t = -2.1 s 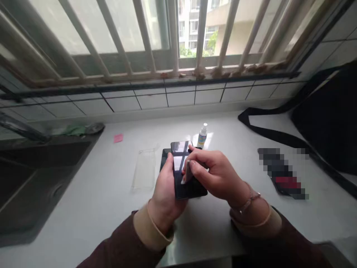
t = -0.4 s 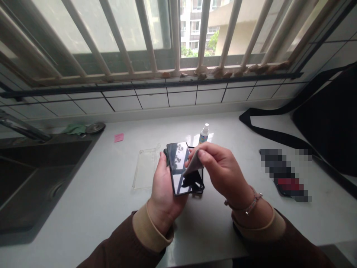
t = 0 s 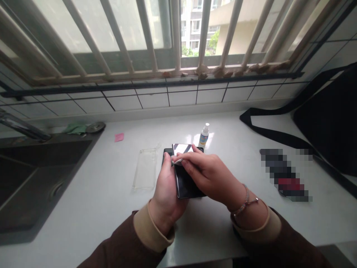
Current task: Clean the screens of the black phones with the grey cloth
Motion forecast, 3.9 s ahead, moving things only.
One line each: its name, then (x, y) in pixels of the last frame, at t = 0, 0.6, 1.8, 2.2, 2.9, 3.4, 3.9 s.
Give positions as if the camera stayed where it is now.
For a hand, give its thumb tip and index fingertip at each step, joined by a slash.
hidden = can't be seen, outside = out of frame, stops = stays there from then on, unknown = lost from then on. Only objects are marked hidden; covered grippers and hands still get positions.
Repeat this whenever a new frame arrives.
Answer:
large black phone: (187, 172) (181, 170) (178, 169) (175, 166) (188, 171) stops
grey cloth: (178, 161) (183, 187) (190, 182) (203, 193) (234, 137) (218, 138) hidden
left hand: (171, 153)/(192, 148) (169, 152)/(190, 150) (165, 154)/(186, 151) (158, 153)/(182, 151) (172, 152)/(195, 151) stops
right hand: (186, 165)/(174, 163) (190, 186)/(184, 195) (193, 177)/(191, 183) (203, 181)/(202, 192) (247, 130)/(240, 128) (222, 132)/(220, 132) unknown

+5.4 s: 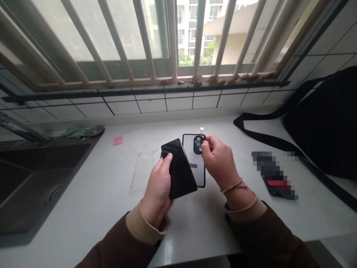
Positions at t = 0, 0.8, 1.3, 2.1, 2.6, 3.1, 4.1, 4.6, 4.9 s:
large black phone: (178, 169) (184, 174) (185, 175) (187, 179) (187, 184) (189, 188) (168, 164) (159, 155) (160, 156)
black-rimmed phone case: (194, 161) (196, 172) (188, 176) (187, 179) (187, 184) (190, 188) (169, 164) (160, 155) (161, 156)
left hand: (175, 154)/(179, 153) (180, 156)/(185, 157) (183, 157)/(186, 153) (173, 154)/(186, 156) (173, 154)/(187, 157) (174, 154)/(186, 162) (142, 152)/(161, 153) (141, 152)/(163, 166) (145, 151)/(164, 163)
right hand: (204, 142)/(200, 144) (193, 145)/(189, 152) (188, 146)/(180, 157) (189, 145)/(178, 156) (186, 146)/(178, 158) (188, 146)/(179, 162) (185, 149)/(191, 168) (176, 156)/(180, 169) (186, 147)/(181, 160)

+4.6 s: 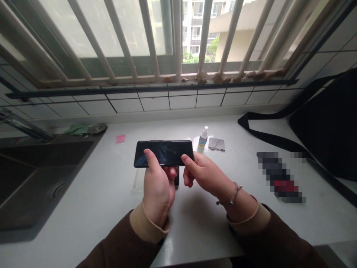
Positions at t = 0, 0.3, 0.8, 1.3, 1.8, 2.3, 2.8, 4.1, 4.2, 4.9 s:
large black phone: (165, 153) (168, 154) (203, 191) (208, 186) (209, 186) (209, 187) (213, 187) stops
black-rimmed phone case: (165, 153) (166, 154) (200, 191) (206, 186) (208, 186) (208, 187) (207, 187) hidden hidden hidden
small black phone: (172, 173) (172, 173) (172, 173) (172, 173) (172, 173) (172, 173) (173, 162) (182, 160) (184, 159) (193, 149)
left hand: (145, 150)/(168, 165) (149, 149)/(169, 162) (201, 166)/(201, 178) (194, 167)/(191, 174) (190, 170)/(186, 167) (186, 172)/(180, 168) (179, 170)/(175, 164) (183, 167)/(177, 154) (185, 166)/(180, 154) (152, 164)/(153, 158)
right hand: (181, 155)/(184, 168) (191, 146)/(185, 159) (189, 152)/(185, 156) (195, 149)/(196, 159) (195, 151)/(197, 160) (190, 166)/(197, 161) (191, 167)/(197, 159) (182, 165)/(179, 173) (184, 162)/(179, 168) (193, 150)/(187, 153)

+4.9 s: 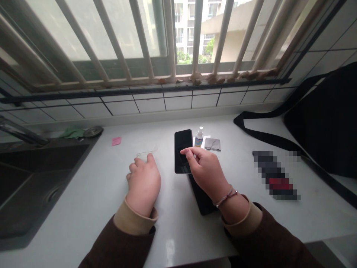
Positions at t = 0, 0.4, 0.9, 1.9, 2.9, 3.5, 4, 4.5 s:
small black phone: (184, 151) (183, 151) (178, 159) (179, 163) (191, 170) (191, 171) (169, 158) (169, 156)
clear phone case: (143, 171) (159, 168) (170, 173) (178, 166) (191, 171) (191, 172) (170, 158) (170, 157)
left hand: (146, 167)/(149, 161) (148, 167)/(153, 162) (164, 164)/(161, 150) (173, 156)/(176, 152) (186, 160)/(195, 165) (187, 160)/(194, 172) (162, 152)/(170, 156) (167, 152)/(173, 160)
right hand: (187, 151)/(181, 154) (187, 151)/(181, 154) (182, 158)/(177, 155) (185, 157)/(187, 144) (198, 141)/(193, 157) (196, 141)/(192, 157) (177, 156)/(186, 184) (177, 157)/(181, 180)

